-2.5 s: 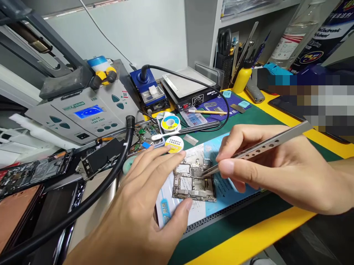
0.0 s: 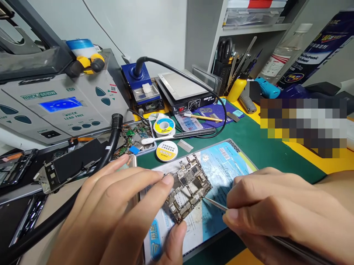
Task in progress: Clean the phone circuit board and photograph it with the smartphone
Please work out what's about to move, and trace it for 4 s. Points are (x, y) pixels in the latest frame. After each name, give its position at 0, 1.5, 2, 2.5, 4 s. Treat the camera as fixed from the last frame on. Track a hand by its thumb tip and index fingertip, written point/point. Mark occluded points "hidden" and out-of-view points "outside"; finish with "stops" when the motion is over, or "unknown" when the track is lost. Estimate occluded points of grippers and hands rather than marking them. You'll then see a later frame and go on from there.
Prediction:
metal tweezers with holes: (277, 240) (257, 229) (256, 228) (274, 241) (292, 253)
right hand: (232, 223)/(234, 235) (233, 227)/(223, 225) (231, 225)/(221, 221) (236, 218)/(231, 236) (242, 254)/(235, 251)

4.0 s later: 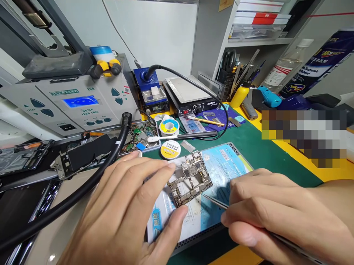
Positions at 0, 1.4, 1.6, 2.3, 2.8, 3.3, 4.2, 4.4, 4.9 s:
metal tweezers with holes: (277, 237) (253, 256) (213, 213) (245, 247) (246, 252) (223, 222) (225, 231) (227, 225) (270, 196)
left hand: (171, 195)/(174, 172) (173, 205)/(182, 182) (159, 202)/(179, 178) (175, 201)/(177, 173) (175, 202)/(177, 173) (160, 203)/(176, 173) (166, 195)/(178, 172) (185, 199)/(190, 172) (169, 201)/(175, 174)
right hand: (234, 236)/(229, 238) (213, 236)/(226, 249) (211, 228)/(227, 248) (213, 238)/(217, 247) (215, 243)/(214, 244) (215, 259)/(216, 247) (218, 251)/(215, 251) outside/(216, 240) (229, 197)/(222, 173)

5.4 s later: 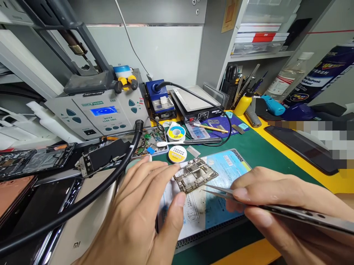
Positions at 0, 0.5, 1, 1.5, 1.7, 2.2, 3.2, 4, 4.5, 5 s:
metal tweezers with holes: (282, 211) (281, 206) (272, 205) (272, 209) (272, 220) (265, 232) (257, 237) (265, 232) (267, 217) (270, 209)
left hand: (173, 196)/(182, 169) (179, 196)/(185, 172) (179, 196)/(184, 172) (180, 198)/(185, 175) (179, 199)/(186, 175) (179, 199)/(186, 175) (179, 203)/(188, 176) (181, 197)/(185, 170) (180, 195)/(184, 169) (180, 195)/(182, 167)
right hand: (233, 203)/(235, 202) (241, 200)/(232, 209) (235, 211)/(221, 214) (235, 211)/(225, 216) (233, 210)/(223, 216) (230, 212)/(214, 214) (234, 219)/(210, 217) (232, 215)/(212, 211) (227, 211)/(210, 210) (225, 207)/(210, 210)

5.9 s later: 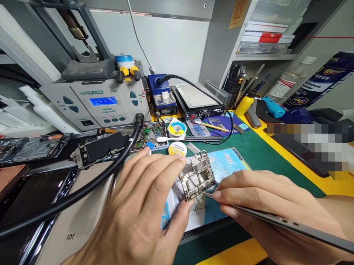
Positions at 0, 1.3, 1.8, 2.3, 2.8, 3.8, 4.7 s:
metal tweezers with holes: (277, 219) (275, 224) (273, 229) (275, 233) (274, 235) (230, 169) (229, 166)
phone circuit board: (196, 176) (198, 177) (198, 178) (199, 179) (201, 179) (198, 186) (198, 190)
left hand: (179, 192)/(186, 163) (179, 193)/(187, 166) (178, 192)/(189, 164) (179, 197)/(194, 170) (178, 198)/(196, 172) (187, 200)/(191, 167) (185, 211)/(193, 182)
right hand: (227, 204)/(214, 204) (228, 208)/(217, 210) (227, 215)/(212, 209) (225, 220)/(210, 212) (217, 216)/(204, 207) (209, 185)/(211, 192) (195, 201)/(190, 195)

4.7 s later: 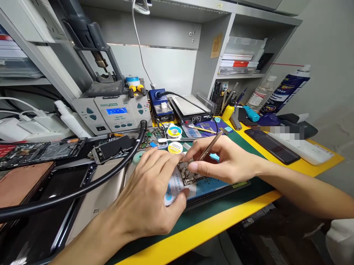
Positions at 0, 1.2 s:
metal tweezers with holes: (207, 148) (212, 132)
left hand: (182, 186)/(187, 166) (183, 180)/(187, 155)
right hand: (188, 169)/(185, 169) (196, 153)/(201, 152)

